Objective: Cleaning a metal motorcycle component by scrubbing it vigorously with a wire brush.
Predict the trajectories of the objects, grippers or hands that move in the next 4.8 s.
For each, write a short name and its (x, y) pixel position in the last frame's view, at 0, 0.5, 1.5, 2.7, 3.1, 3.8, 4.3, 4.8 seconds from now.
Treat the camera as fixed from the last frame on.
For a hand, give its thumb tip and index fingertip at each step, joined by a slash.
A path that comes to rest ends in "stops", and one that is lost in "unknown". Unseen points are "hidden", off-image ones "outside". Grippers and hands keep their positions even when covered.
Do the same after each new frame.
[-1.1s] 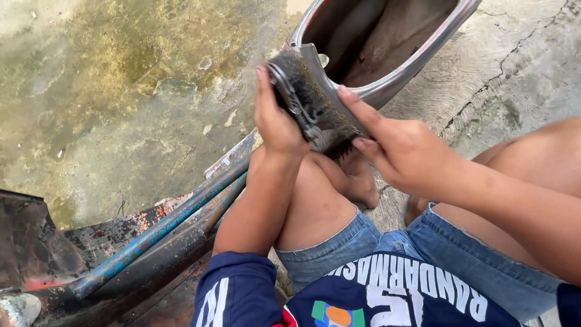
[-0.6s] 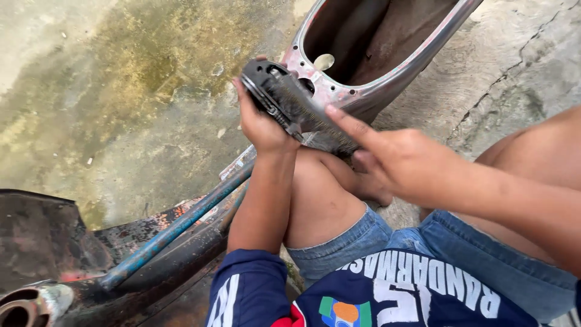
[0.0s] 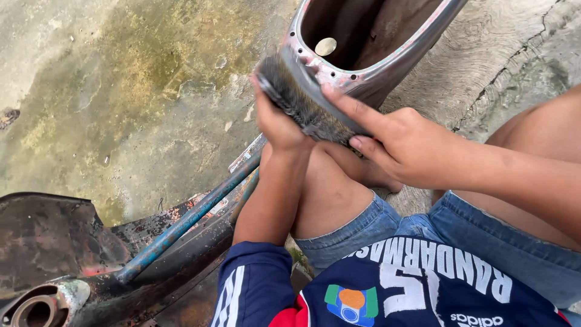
black metal motorcycle part with spring: (277, 98) (284, 99) (287, 97) (311, 90) (313, 91) (283, 90) (281, 79) (290, 83)
wire brush with grey and red handle: (313, 98) (318, 93) (322, 95) (353, 65) (346, 67) (325, 90) (350, 106) (372, 90)
left hand: (257, 76)/(288, 55) (251, 73)/(284, 50) (254, 73)/(273, 50) (274, 66)/(302, 49) (283, 67)/(310, 56) (244, 68)/(264, 49) (239, 72)/(240, 51) (250, 73)/(256, 47)
right hand: (357, 138)/(331, 82) (362, 136)/(338, 80) (360, 138)/(337, 86) (370, 99)/(364, 42) (369, 102)/(357, 54) (371, 127)/(341, 90) (408, 147)/(366, 103) (430, 124)/(388, 77)

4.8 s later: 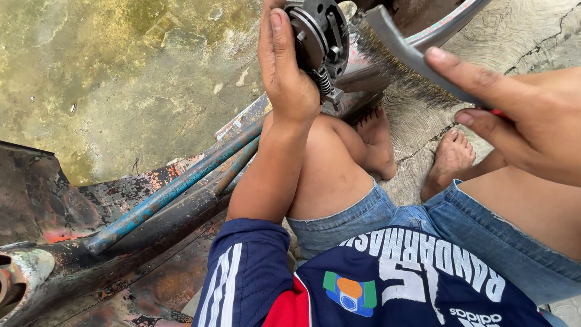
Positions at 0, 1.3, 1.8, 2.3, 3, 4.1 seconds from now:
black metal motorcycle part with spring: (320, 41) (327, 44) (326, 44) (323, 43) (315, 57) (343, 55)
wire brush with grey and red handle: (413, 64) (412, 80) (417, 76) (416, 76) (357, 37) (383, 10)
left hand: (274, 19)/outside (284, 17)/outside (281, 16)/outside (278, 14)/outside (277, 21)/outside (311, 18)/(339, 3)
right hand: (471, 112)/(435, 51) (475, 122)/(432, 68) (477, 122)/(435, 69) (477, 122)/(437, 63) (381, 99)/(374, 20) (400, 88)/outside

